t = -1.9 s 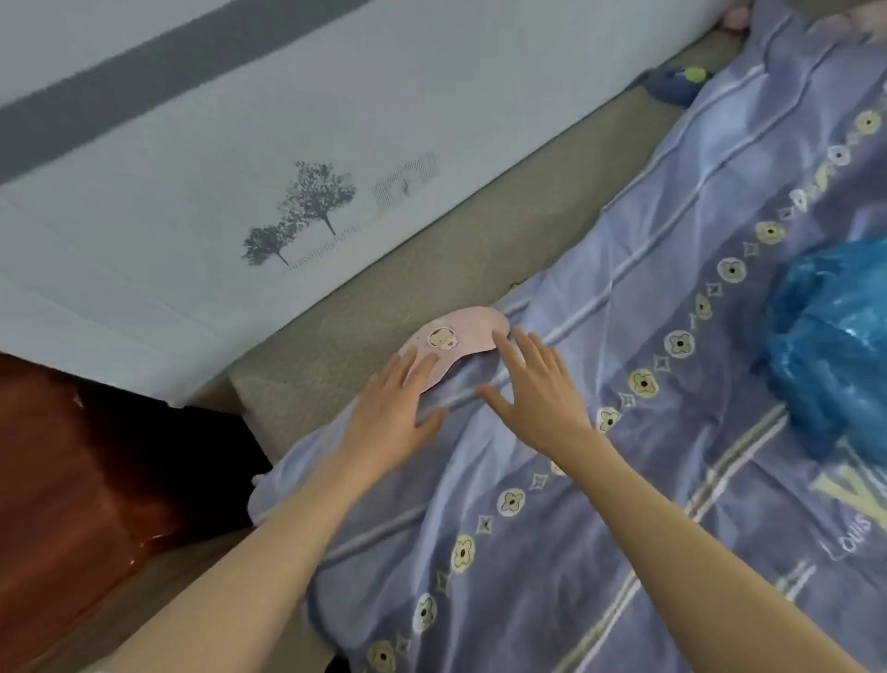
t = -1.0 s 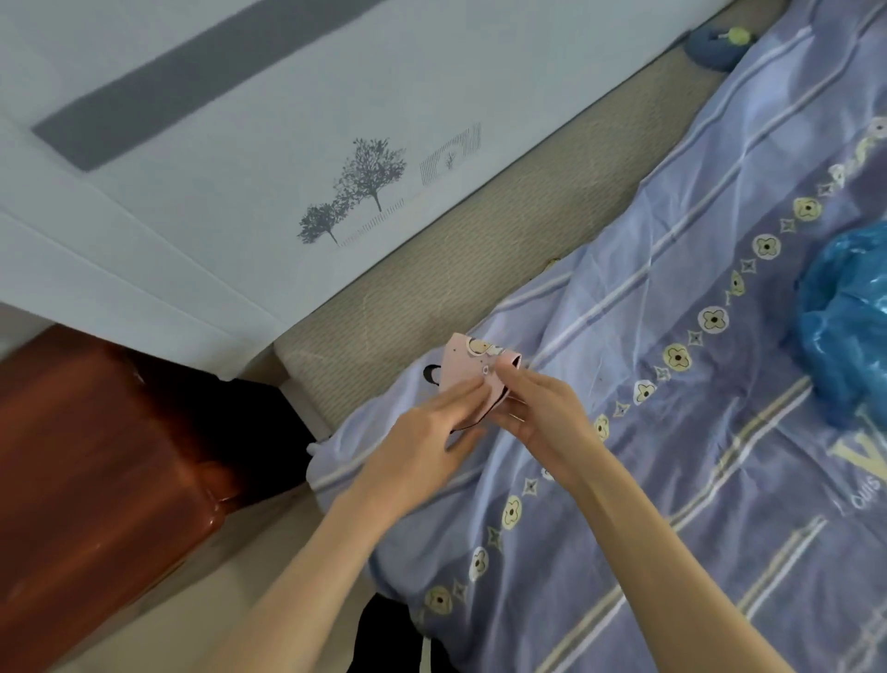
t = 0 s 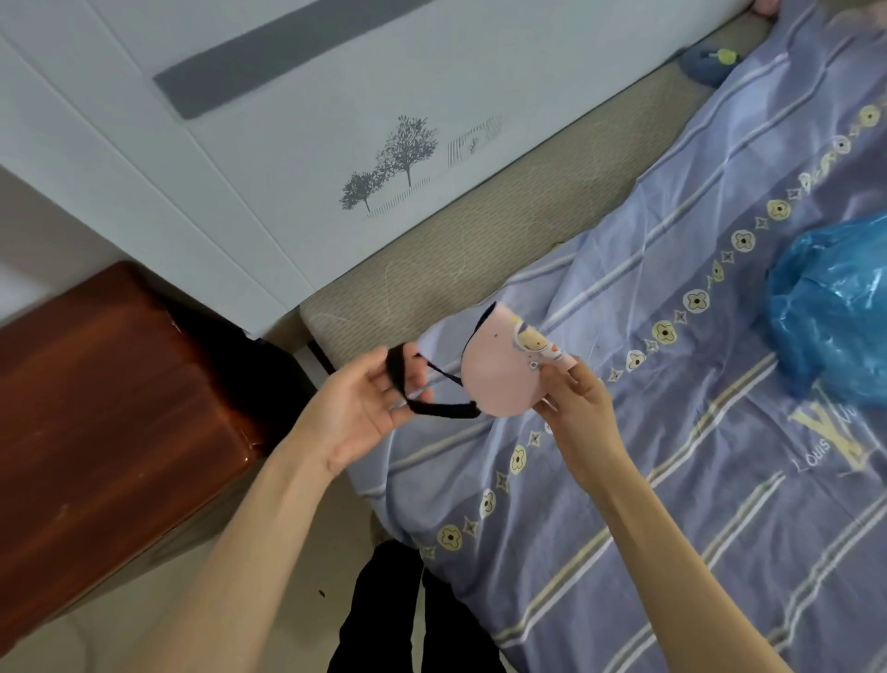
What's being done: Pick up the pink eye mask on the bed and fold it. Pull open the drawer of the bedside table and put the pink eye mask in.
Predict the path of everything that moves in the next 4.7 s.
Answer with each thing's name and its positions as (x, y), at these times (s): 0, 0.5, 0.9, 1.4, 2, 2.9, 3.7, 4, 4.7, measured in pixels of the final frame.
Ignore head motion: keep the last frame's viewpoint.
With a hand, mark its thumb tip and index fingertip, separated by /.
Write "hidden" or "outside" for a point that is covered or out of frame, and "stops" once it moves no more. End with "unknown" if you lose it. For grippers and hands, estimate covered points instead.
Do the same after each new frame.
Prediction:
pink eye mask: (507, 364) (450, 422) (406, 459) (319, 576) outside (198, 540) (221, 620) outside (47, 640)
wooden bedside table drawer: hidden hidden hidden (137, 557) (137, 557) (144, 547) (170, 599) (176, 593) (151, 618)
left hand: (397, 349)/(418, 350) (409, 388)/(428, 347) (364, 414)/(384, 382) (290, 532)/(294, 521) outside/(84, 672) outside outside outside outside
right hand: (543, 366)/(529, 353) (486, 399)/(463, 398) (453, 421)/(440, 437) (359, 522)/(347, 519) (115, 672)/outside (221, 511)/(220, 505) (251, 580)/(241, 581) (171, 660)/(161, 657) (80, 623)/(87, 599)

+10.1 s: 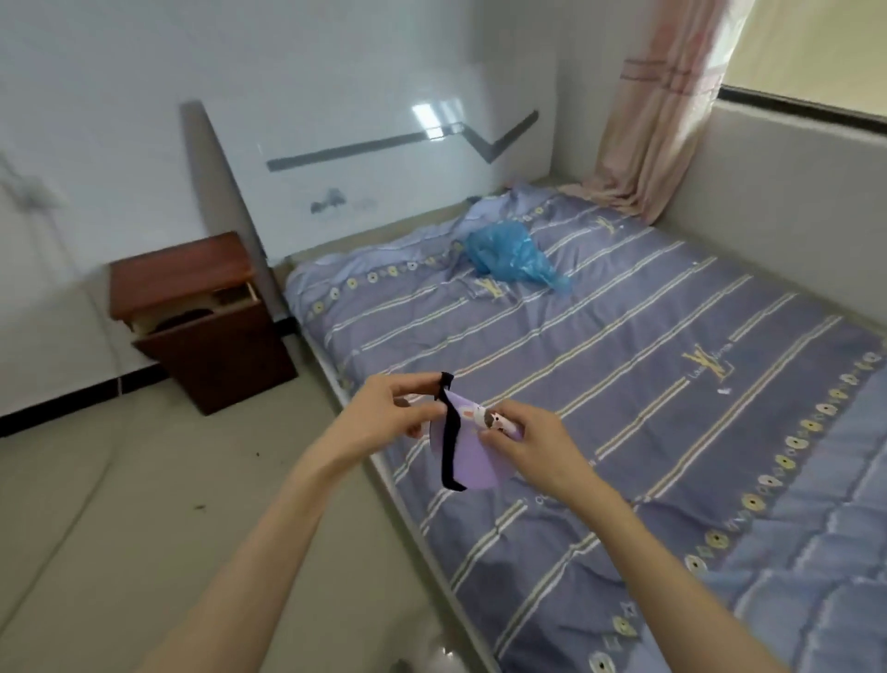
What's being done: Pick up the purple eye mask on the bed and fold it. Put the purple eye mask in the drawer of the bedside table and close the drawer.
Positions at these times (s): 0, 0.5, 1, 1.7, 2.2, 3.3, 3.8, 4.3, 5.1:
purple eye mask: (467, 440) (206, 412) (117, 320) (161, 266) (189, 291) (217, 304) (238, 305) stops
left hand: (446, 404)/(458, 373) (182, 381)/(190, 370) (89, 304)/(94, 305) (143, 270)/(150, 271) (177, 297)/(183, 302) (208, 307)/(207, 312) (231, 313)/(233, 314) (231, 317)/(229, 323) (237, 325)/(244, 319)
right hand: (484, 430)/(485, 432) (209, 397)/(222, 400) (110, 318)/(123, 310) (181, 263)/(181, 269) (204, 284)/(204, 288) (245, 321)/(238, 316) (251, 328)/(246, 325) (246, 327)/(248, 323) (243, 316)/(251, 318)

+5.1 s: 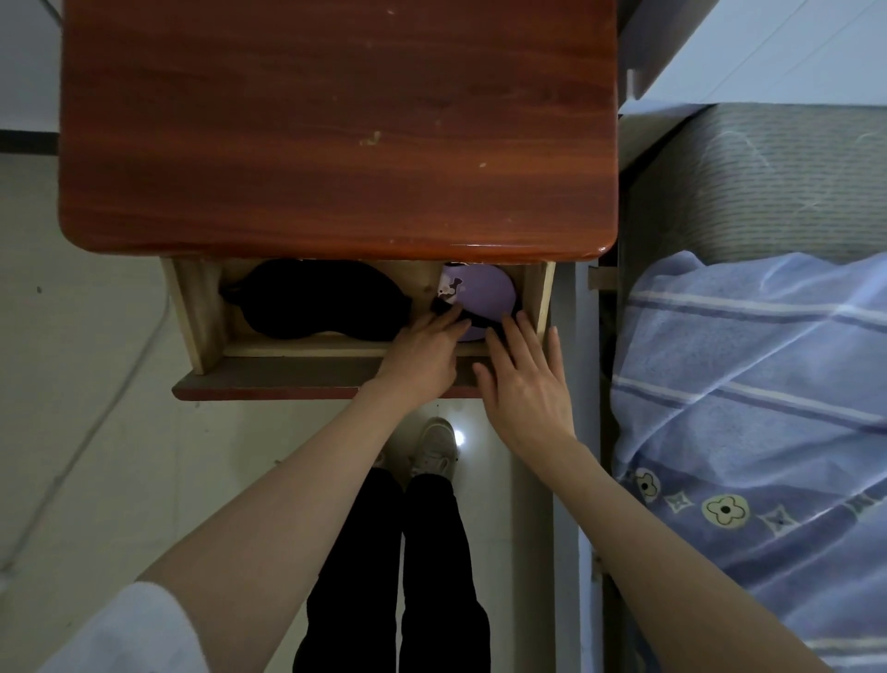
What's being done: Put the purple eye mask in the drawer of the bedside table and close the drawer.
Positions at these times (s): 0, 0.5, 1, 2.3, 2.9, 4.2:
purple eye mask: (477, 298) (444, 299) (461, 303) (469, 305) (458, 308) hidden
wooden bedside table drawer: (358, 376) (358, 376) (358, 376) (360, 377) (368, 364) (343, 261)
left hand: (449, 348)/(471, 312) (355, 384)/(372, 349) (427, 354)/(453, 298) (444, 300)/(437, 309) (411, 303)/(403, 307) (195, 302)/(191, 277)
right hand: (483, 364)/(494, 340) (449, 388)/(467, 350) (511, 337)/(510, 332) (511, 380)/(493, 383) (517, 358)/(506, 365) (548, 279)/(518, 287)

